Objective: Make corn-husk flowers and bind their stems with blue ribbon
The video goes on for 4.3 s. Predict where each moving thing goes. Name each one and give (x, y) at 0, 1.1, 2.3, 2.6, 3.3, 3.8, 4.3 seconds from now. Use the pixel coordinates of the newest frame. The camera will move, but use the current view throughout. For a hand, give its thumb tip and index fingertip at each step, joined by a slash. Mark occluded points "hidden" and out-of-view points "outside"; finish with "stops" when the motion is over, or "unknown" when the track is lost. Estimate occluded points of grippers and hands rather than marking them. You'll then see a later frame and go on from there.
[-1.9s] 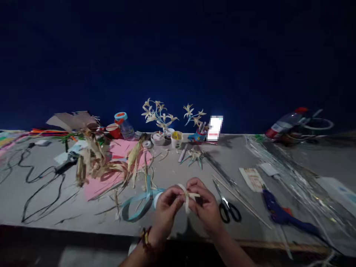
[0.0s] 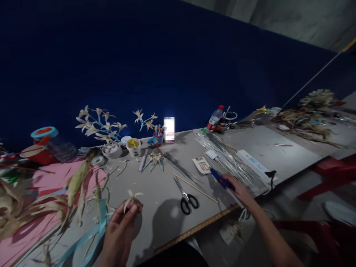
blue hot glue gun: (224, 182) (165, 221) (169, 220) (169, 220) (170, 218) stops
right hand: (226, 186)/(223, 180) (166, 220)/(166, 217) (167, 220)/(168, 217) (166, 224)/(169, 217) stops

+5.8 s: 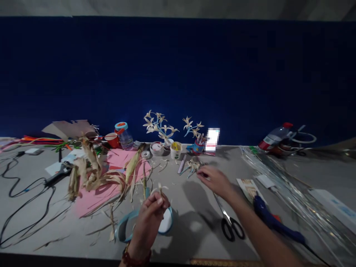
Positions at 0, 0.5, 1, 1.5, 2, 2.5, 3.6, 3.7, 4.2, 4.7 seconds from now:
corn-husk flower: (160, 190) (146, 188) (164, 193) (177, 205) (175, 206) (182, 206) (184, 203) (183, 202) (183, 202) (189, 209)
corn-husk petal: hidden (176, 162) (178, 201) (186, 213) (188, 217) (187, 220) (189, 206) (188, 206) (188, 205) (195, 213)
left hand: (161, 198)/(159, 205) (147, 196)/(145, 202) (165, 201)/(164, 204) (179, 216)/(177, 218) (180, 217)/(179, 219) (185, 218)/(183, 219) (186, 214)/(184, 219) (186, 215)/(183, 218) (186, 215)/(183, 218) (188, 215)/(187, 218)
right hand: (200, 175)/(199, 175) (174, 162)/(175, 162) (182, 199)/(183, 195) (192, 211)/(193, 207) (194, 217)/(191, 211) (191, 219)/(189, 219) (194, 203)/(189, 203) (194, 203)/(189, 203) (193, 202)/(187, 201) (194, 211)/(193, 202)

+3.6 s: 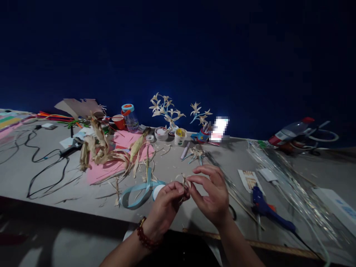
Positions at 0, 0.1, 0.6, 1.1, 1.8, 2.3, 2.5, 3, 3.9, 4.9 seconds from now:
corn-husk flower: (184, 180) (183, 180) (183, 180) (188, 186) (189, 189) (190, 191) (191, 191) (192, 193) (181, 183) (181, 183)
corn-husk petal: (188, 183) (188, 183) (187, 183) (193, 190) (194, 194) (195, 197) (195, 197) (196, 200) hidden hidden
left hand: (185, 190)/(182, 194) (184, 190)/(182, 193) (184, 191)/(182, 193) (186, 191)/(185, 194) (187, 193)/(185, 197) (186, 194)/(186, 200) (185, 194)/(187, 199) (187, 193)/(189, 197) (185, 191)/(181, 200) (181, 191)/(180, 190)
right hand: (193, 181)/(189, 180) (193, 181)/(189, 180) (193, 181)/(187, 178) (192, 189)/(192, 180) (192, 191)/(191, 184) (193, 192)/(192, 186) (194, 194)/(193, 187) (194, 195)/(194, 188) (189, 192)/(187, 191) (187, 191)/(188, 190)

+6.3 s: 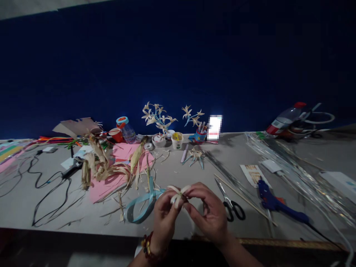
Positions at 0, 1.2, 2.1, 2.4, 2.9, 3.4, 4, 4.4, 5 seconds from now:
blue hot glue gun: (275, 204) (275, 204) (275, 204) (279, 198) (285, 194) (316, 186) (232, 209) (227, 209) (226, 209)
corn-husk flower: (180, 194) (157, 182) (180, 183) (188, 182) (185, 180) (190, 180) stops
left hand: (180, 200)/(182, 202) (156, 190)/(157, 195) (180, 192)/(180, 197) (189, 192)/(187, 195) (186, 190)/(185, 194) (191, 190)/(190, 194) (193, 193)/(194, 196) stops
right hand: (188, 202)/(187, 198) (166, 153)/(168, 149) (243, 183)/(240, 183) (290, 216)/(276, 195) (288, 207)/(276, 193) (289, 196)/(281, 193) (223, 217)/(222, 214) (219, 215)/(221, 216) (220, 214)/(222, 217)

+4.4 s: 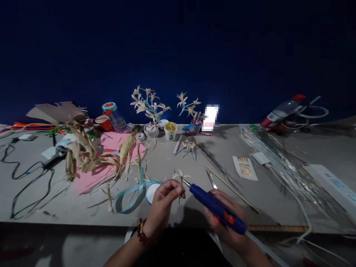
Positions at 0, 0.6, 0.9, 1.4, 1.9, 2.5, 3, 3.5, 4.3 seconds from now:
blue hot glue gun: (217, 208) (215, 206) (215, 207) (214, 208) (214, 205) (258, 185) (259, 190) stops
corn-husk flower: (181, 177) (180, 176) (180, 176) (180, 176) (178, 177) (139, 166) (133, 173) (122, 176) (158, 176)
corn-husk petal: hidden hidden hidden hidden hidden hidden hidden (145, 164) (166, 174)
left hand: (181, 187)/(181, 190) (180, 188)/(180, 190) (180, 187)/(180, 189) (180, 187)/(180, 190) (178, 186)/(178, 191) (140, 179)/(139, 178) (132, 183)/(130, 186) (123, 184)/(123, 189) (159, 184)/(159, 185)
right hand: (207, 209)/(209, 210) (208, 208)/(210, 211) (207, 208)/(209, 212) (206, 209)/(208, 212) (207, 206)/(208, 205) (259, 190)/(256, 183) (185, 170)/(183, 169) (148, 166)/(148, 166) (173, 182)/(168, 183)

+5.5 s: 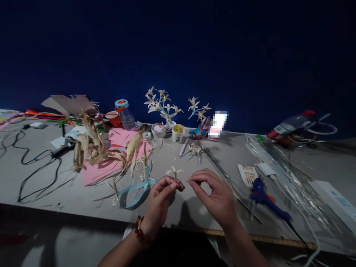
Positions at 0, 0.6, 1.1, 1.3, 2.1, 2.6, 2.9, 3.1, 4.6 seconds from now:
corn-husk flower: (175, 173) (180, 177) (180, 180) (179, 180) (184, 184) (185, 187) (186, 187) (186, 187) (188, 193)
corn-husk petal: (187, 181) (184, 180) (183, 181) (183, 180) (190, 189) (192, 193) (193, 192) (193, 192) (194, 200)
left hand: (176, 184)/(176, 187) (180, 189)/(180, 193) (180, 190)/(180, 194) (179, 190)/(180, 193) (181, 192)/(182, 193) (182, 193)/(185, 195) (183, 193)/(186, 195) (183, 193)/(186, 195) (184, 196)/(188, 201)
right hand: (191, 181)/(189, 183) (190, 182)/(186, 183) (189, 181)/(184, 182) (189, 181)/(183, 182) (190, 190)/(190, 184) (190, 192)/(189, 191) (190, 191)/(189, 192) (191, 191)/(189, 192) (193, 197)/(192, 195)

